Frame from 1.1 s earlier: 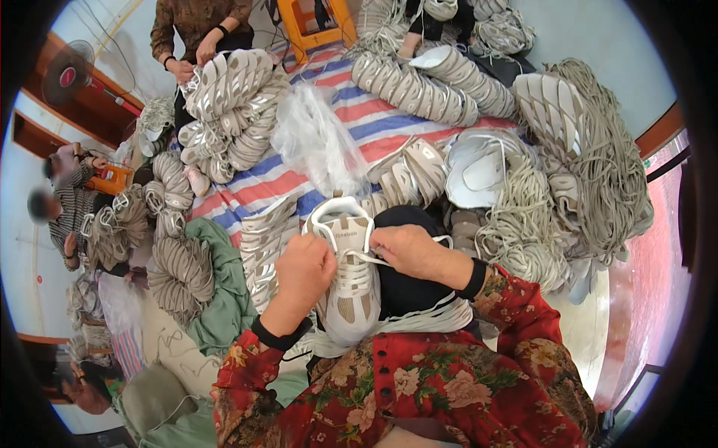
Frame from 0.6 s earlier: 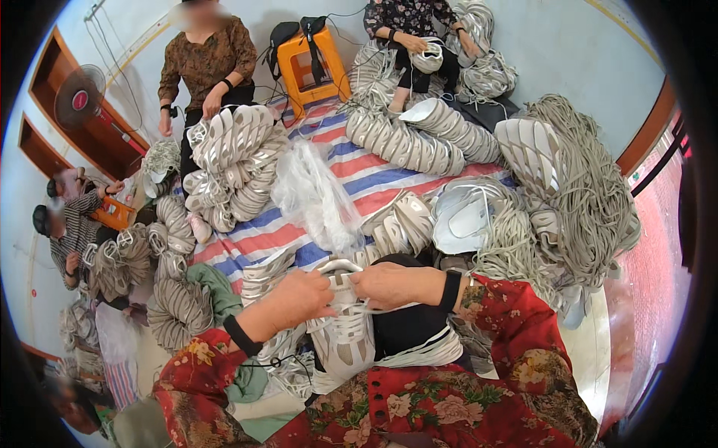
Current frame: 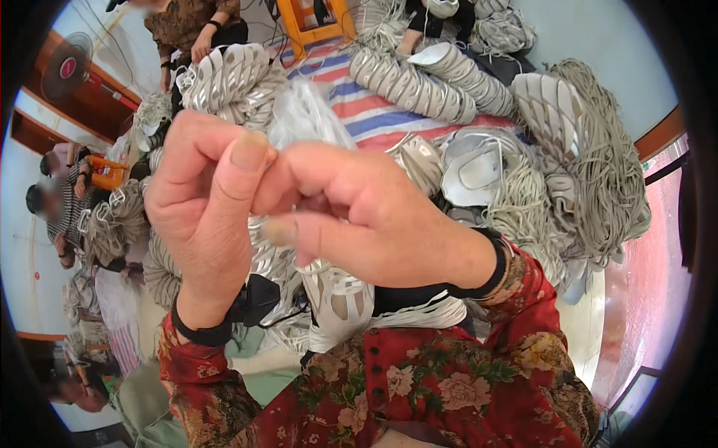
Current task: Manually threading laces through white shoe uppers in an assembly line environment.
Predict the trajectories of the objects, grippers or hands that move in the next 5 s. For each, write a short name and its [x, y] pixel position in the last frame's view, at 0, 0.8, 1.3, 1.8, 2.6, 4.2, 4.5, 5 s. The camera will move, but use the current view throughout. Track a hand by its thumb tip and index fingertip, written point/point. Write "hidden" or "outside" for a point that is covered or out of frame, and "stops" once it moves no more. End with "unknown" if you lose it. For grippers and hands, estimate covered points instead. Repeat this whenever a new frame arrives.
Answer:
white and beige shoe upper: [338, 293] [338, 293] [338, 293] [338, 293] [353, 263] [323, 276] [334, 276] [267, 309]
white shoelace: [329, 272] [348, 280] [345, 255] [345, 257] [343, 265] [341, 268] [350, 269] [352, 257]
left hand: [254, 147]/[257, 163] [346, 235]/[361, 247] [259, 220]/[268, 207] [251, 225]/[263, 221] [303, 264]/[299, 255] [315, 253]/[312, 259] [324, 242]/[315, 243] [328, 236]/[321, 252]
right hand: [277, 228]/[284, 209] [366, 264]/[363, 266] [424, 205]/[420, 203] [442, 212]/[442, 211] [372, 248]/[374, 244] [338, 237]/[336, 233] [339, 247]/[331, 242] [359, 224]/[363, 220]

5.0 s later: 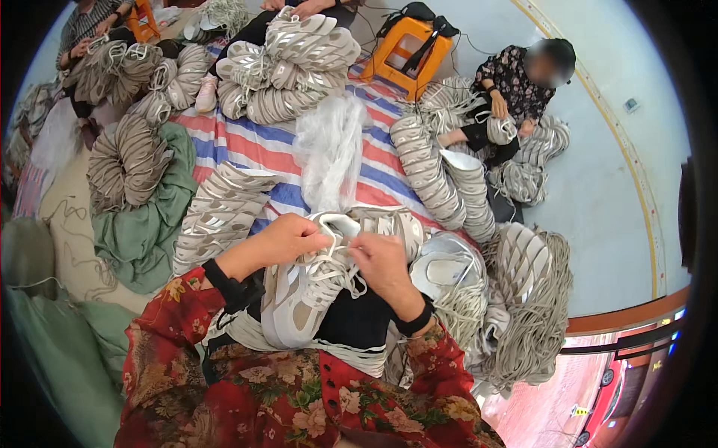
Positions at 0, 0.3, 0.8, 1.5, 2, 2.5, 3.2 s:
white and beige shoe upper: [307, 286] [318, 284] [306, 280] [246, 247] [302, 288] [228, 138] [277, 230]
white shoelace: [329, 272] [342, 268] [324, 267] [216, 207] [334, 270] [268, 208] hidden
left hand: [329, 243]/[310, 251] [333, 243]/[321, 256] [298, 208]/[303, 214] [249, 210]/[264, 202] [318, 208]/[332, 226] [232, 118]/[258, 98] [275, 261]/[277, 257]
right hand: [354, 250]/[358, 249] [396, 257]/[400, 257] [376, 270]/[375, 260] [349, 263]/[340, 251] [350, 237]/[334, 237] [292, 168]/[267, 73] [351, 284]/[356, 265]

